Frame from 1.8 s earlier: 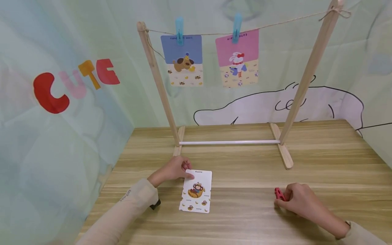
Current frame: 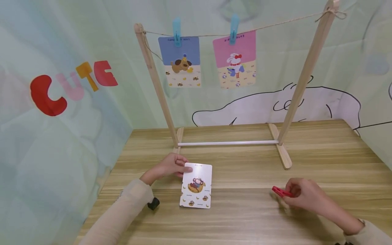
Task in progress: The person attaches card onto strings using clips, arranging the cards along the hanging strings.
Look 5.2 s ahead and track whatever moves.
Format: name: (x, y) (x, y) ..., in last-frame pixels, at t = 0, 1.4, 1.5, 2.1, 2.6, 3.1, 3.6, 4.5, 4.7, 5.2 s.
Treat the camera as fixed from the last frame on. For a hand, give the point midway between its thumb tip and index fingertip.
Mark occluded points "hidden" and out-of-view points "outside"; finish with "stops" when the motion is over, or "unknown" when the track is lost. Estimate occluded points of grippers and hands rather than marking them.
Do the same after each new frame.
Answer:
white monkey card: (197, 185) (201, 176) (202, 176) (205, 175) (209, 174) (215, 171) (219, 171) (225, 167) (226, 165) (232, 161)
red clothespin: (282, 193) (285, 187) (285, 187) (287, 186) (287, 183) (288, 182) (289, 181) (293, 173) (293, 171) (294, 167)
left hand: (184, 167) (188, 159) (189, 158) (192, 156) (196, 155) (201, 153) (206, 152) (212, 148) (213, 146) (219, 142)
right hand: (276, 196) (278, 189) (279, 189) (281, 187) (282, 185) (283, 183) (283, 182) (287, 174) (287, 171) (288, 168)

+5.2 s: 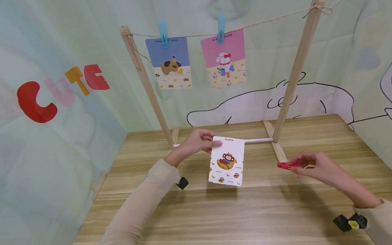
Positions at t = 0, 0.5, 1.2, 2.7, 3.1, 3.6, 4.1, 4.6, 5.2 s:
white monkey card: (227, 161) (232, 156) (237, 149) (241, 130) (244, 126) (247, 122) (248, 119) (248, 116) (250, 114)
red clothespin: (288, 165) (288, 161) (288, 154) (292, 139) (293, 132) (294, 126) (295, 121) (295, 115) (295, 108)
left hand: (213, 142) (217, 137) (222, 131) (224, 113) (227, 109) (229, 105) (230, 101) (231, 98) (232, 95)
right hand: (282, 166) (283, 162) (284, 155) (289, 139) (289, 132) (291, 126) (292, 120) (291, 112) (291, 106)

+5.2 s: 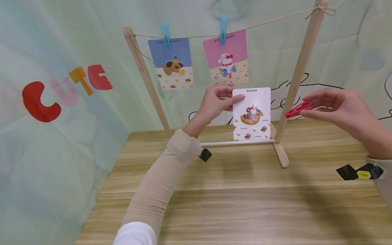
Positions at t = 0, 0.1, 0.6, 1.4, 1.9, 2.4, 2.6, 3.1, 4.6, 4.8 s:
white monkey card: (252, 114) (253, 113) (254, 111) (259, 106) (261, 103) (263, 100) (264, 97) (263, 94) (268, 79) (269, 76)
red clothespin: (298, 110) (298, 109) (298, 103) (300, 96) (299, 92) (300, 89) (299, 88) (299, 83) (302, 63) (303, 61)
left hand: (233, 95) (234, 95) (236, 91) (241, 87) (242, 84) (244, 81) (245, 79) (244, 75) (246, 61) (248, 59)
right hand: (293, 108) (293, 107) (295, 102) (296, 95) (295, 91) (296, 88) (295, 86) (295, 83) (300, 63) (301, 59)

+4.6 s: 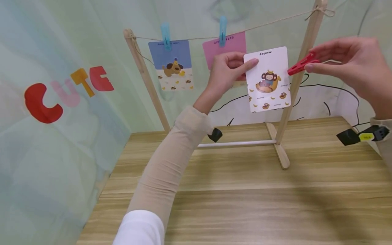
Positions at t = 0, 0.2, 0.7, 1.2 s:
white monkey card: (268, 80) (269, 77) (270, 72) (271, 67)
red clothespin: (302, 65) (303, 62) (306, 55) (307, 40)
left hand: (246, 63) (248, 60) (248, 55) (249, 50)
right hand: (299, 64) (301, 61) (305, 50) (308, 33)

